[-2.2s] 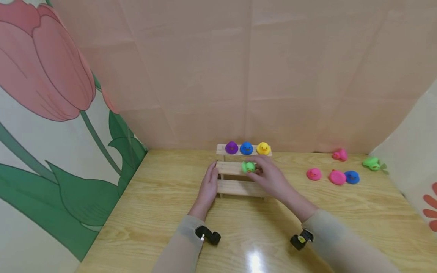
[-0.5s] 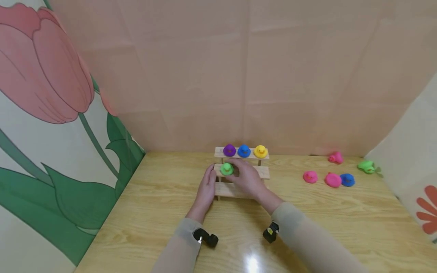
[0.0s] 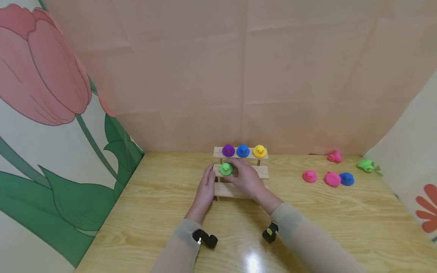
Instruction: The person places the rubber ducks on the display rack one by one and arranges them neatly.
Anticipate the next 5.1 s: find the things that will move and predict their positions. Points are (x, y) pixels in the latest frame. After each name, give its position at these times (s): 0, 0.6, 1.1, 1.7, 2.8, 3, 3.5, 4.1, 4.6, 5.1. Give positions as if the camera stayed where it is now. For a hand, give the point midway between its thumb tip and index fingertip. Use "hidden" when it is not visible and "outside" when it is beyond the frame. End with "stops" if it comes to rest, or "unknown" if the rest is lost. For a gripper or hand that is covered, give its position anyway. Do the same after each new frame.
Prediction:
right hand: (232, 169) (241, 171) (261, 175) (288, 172) (313, 173) (313, 174) (312, 174) (312, 175) stops

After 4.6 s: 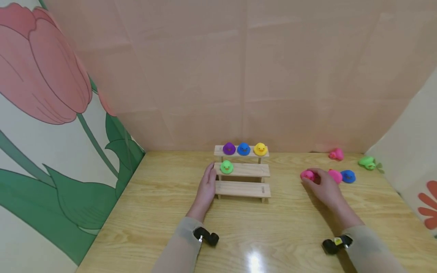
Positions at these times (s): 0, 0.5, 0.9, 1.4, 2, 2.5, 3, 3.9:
pink rubber duck: (308, 175) (306, 176) (300, 173) (284, 172) (264, 172) (253, 171) (244, 168) (242, 169)
right hand: (313, 174) (311, 176) (304, 172) (289, 173) (270, 174) (258, 173) (249, 169) (249, 170)

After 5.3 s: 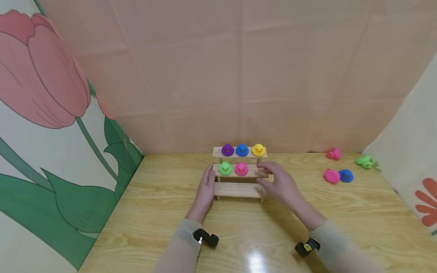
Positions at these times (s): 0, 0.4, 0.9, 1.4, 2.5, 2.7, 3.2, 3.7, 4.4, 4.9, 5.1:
blue rubber duck: (346, 176) (346, 176) (346, 176) (346, 176) (346, 179) (346, 179) (344, 180) (344, 181) (332, 170) (312, 167) (304, 167)
right hand: (266, 173) (293, 169) (323, 168) (345, 171) (348, 176) (349, 177) (350, 179) (349, 180) (336, 170) (319, 168) (311, 168)

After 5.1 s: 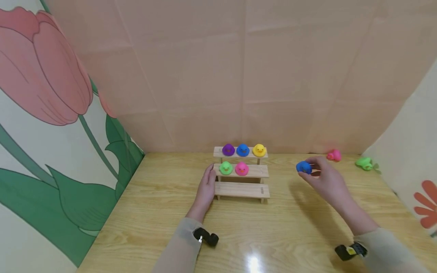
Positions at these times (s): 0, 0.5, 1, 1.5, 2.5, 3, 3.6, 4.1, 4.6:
blue rubber duck: (304, 168) (283, 167) (266, 168) (261, 170) stops
right hand: (310, 169) (290, 168) (273, 168) (267, 169) (269, 170) (285, 169) (303, 168) (324, 166) (344, 167)

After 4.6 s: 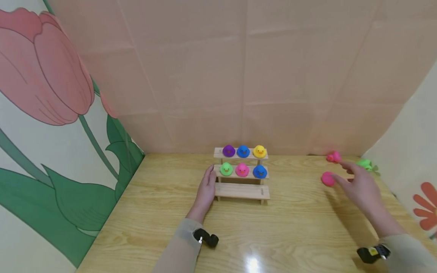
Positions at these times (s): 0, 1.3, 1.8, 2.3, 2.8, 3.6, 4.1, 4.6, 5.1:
pink rubber duck: (328, 179) (328, 179) (327, 178) (325, 177) (322, 179) (305, 173) (295, 172) (285, 173) (276, 174)
right hand: (344, 169) (342, 179) (336, 177) (328, 173) (326, 174) (309, 170) (300, 169) (290, 171) (281, 172)

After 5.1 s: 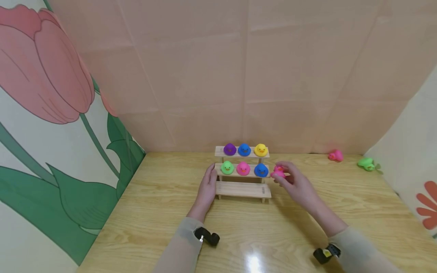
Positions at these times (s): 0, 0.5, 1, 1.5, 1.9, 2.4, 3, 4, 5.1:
pink rubber duck: (278, 173) (272, 178) (262, 187) (244, 193) (234, 189) (227, 187) stops
right hand: (283, 170) (277, 176) (267, 187) (248, 195) (239, 191) (232, 188) (233, 189) (233, 189) (242, 189)

